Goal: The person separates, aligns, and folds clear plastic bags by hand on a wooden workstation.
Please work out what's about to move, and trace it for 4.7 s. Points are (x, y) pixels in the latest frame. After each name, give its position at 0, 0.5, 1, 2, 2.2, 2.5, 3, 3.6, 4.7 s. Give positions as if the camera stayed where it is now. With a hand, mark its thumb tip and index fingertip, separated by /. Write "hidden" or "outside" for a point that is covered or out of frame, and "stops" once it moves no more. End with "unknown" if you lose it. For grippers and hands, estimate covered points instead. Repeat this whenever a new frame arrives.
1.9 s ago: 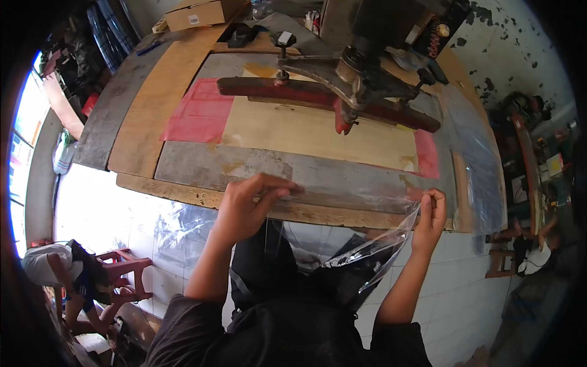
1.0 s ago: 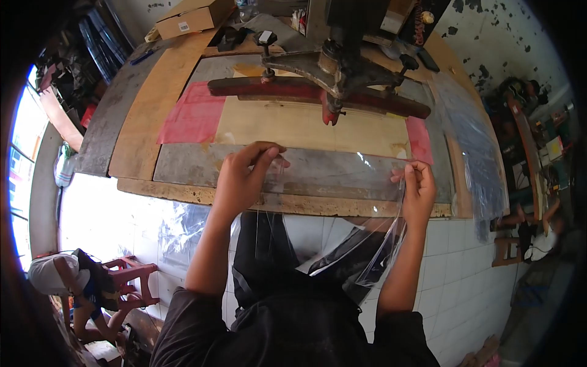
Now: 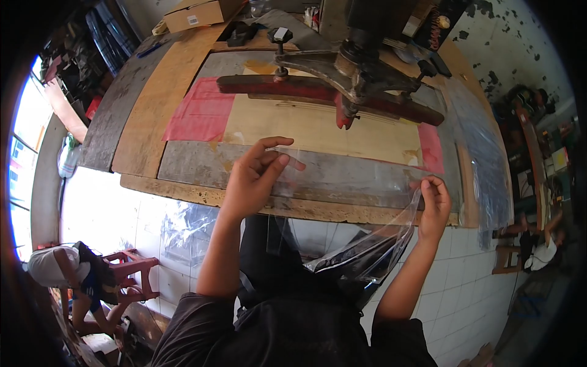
clear plastic bag: (344, 216) (343, 215) (344, 216) (343, 217) (343, 217) (342, 218) (340, 214) (339, 214) (333, 224)
left hand: (286, 158)/(290, 142) (284, 157)/(287, 140) (283, 156)/(288, 140) (281, 154)/(290, 147) (280, 155)/(289, 148) (280, 154)/(289, 148) (281, 153)/(289, 147) (277, 149)/(283, 142) (257, 191)/(261, 184)
right hand: (424, 182)/(423, 179) (425, 183)/(425, 174) (424, 184)/(421, 181) (423, 185)/(423, 181) (421, 185)/(420, 180) (420, 187)/(421, 182) (419, 187)/(420, 179) (418, 186)/(417, 184) (412, 215)/(417, 212)

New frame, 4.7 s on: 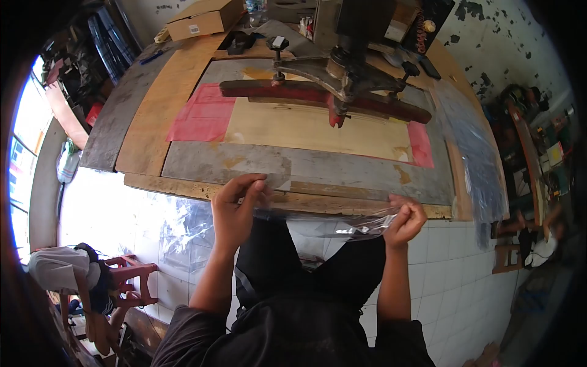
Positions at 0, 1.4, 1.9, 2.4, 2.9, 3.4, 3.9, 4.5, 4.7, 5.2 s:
clear plastic bag: (328, 213) (333, 180) (334, 178) (332, 172) (332, 170) (331, 170) (328, 167) stops
left hand: (257, 183)/(261, 176) (279, 123)/(281, 120) (273, 127)/(279, 120) (273, 121)/(280, 112) (275, 118)/(280, 111) (274, 119)/(277, 112) stops
right hand: (404, 205)/(408, 201) (387, 131)/(389, 129) (392, 140)/(388, 132) (389, 135)/(386, 127) stops

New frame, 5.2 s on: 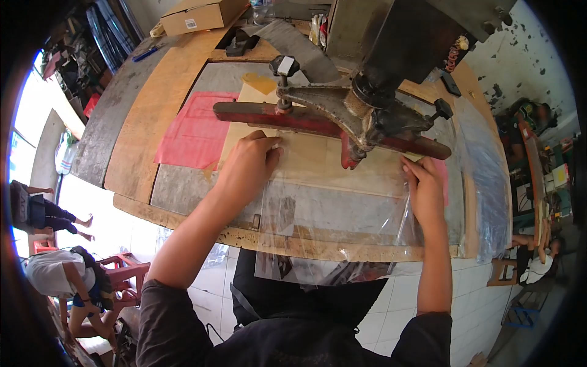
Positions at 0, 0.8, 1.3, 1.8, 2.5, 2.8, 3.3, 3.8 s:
left hand: (276, 150)/(279, 138) (287, 168)/(286, 153) (288, 168)/(285, 151) (289, 167)/(286, 149) (275, 208)/(271, 182) stops
right hand: (407, 170)/(404, 159) (409, 171)/(405, 160) (408, 170)/(405, 160) (410, 170)/(407, 160) (421, 212)/(421, 196) (430, 209)/(427, 202) stops

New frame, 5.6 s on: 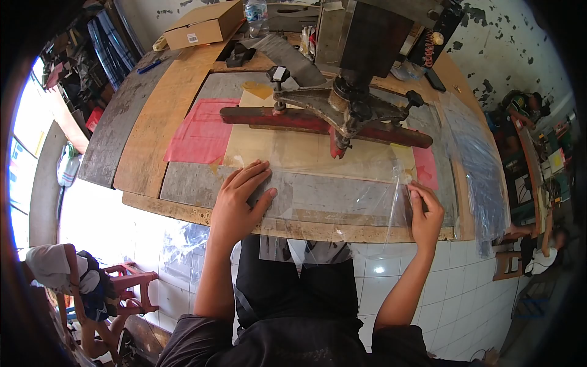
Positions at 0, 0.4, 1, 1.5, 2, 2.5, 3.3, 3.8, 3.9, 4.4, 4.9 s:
clear plastic bag: (332, 195) (333, 196) (330, 207) (326, 229) (344, 229) (325, 216) stops
left hand: (271, 192)/(268, 172) (271, 193)/(267, 174) (268, 201)/(264, 181) (267, 201)/(262, 179) (281, 204)/(283, 194) (259, 192)/(268, 190) (262, 190)/(266, 179) (260, 190)/(268, 191) stops

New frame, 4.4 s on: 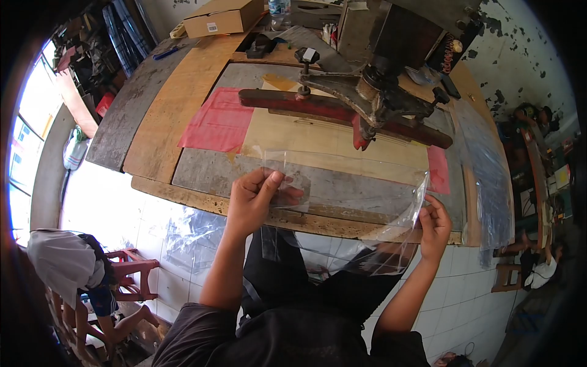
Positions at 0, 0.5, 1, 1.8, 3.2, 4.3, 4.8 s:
clear plastic bag: (341, 209) (342, 210) (341, 219) (350, 242) (342, 266) (370, 300) (373, 295)
left hand: (279, 172)/(287, 181) (281, 175)/(289, 177) (278, 177)/(287, 171) (260, 250)/(262, 243) (261, 305)/(271, 189) (314, 283)/(342, 222) (337, 254)/(340, 254)
right hand: (422, 207)/(424, 194) (422, 207)/(424, 194) (413, 214)/(419, 195) (404, 255)/(438, 213) (393, 286)/(422, 252) (352, 339)/(365, 258) (363, 326)/(387, 270)

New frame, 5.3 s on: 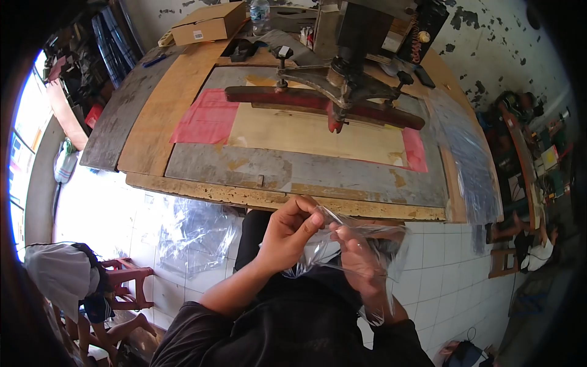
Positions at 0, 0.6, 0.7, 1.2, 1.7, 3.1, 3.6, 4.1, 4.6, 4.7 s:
clear plastic bag: (349, 255) (356, 249) (356, 248) (355, 246) (346, 245) (350, 224) (333, 234) (317, 241) stops
left hand: (318, 218)/(317, 217) (340, 272)/(342, 231) (338, 265)/(343, 234) (335, 263)/(333, 248) (317, 233)/(316, 225) (331, 242)/(324, 231) (295, 216)/(294, 211) (306, 249)/(312, 240) (312, 247)/(304, 238) (311, 248)/(303, 239)
right hand: (362, 279)/(337, 236) (371, 274)/(343, 233) (369, 267)/(345, 227) (374, 268)/(357, 226) (370, 279)/(364, 230) (403, 249)/(382, 212) (364, 287)/(360, 281) (339, 263)/(346, 226) (326, 264)/(330, 237) (330, 260)/(335, 240)

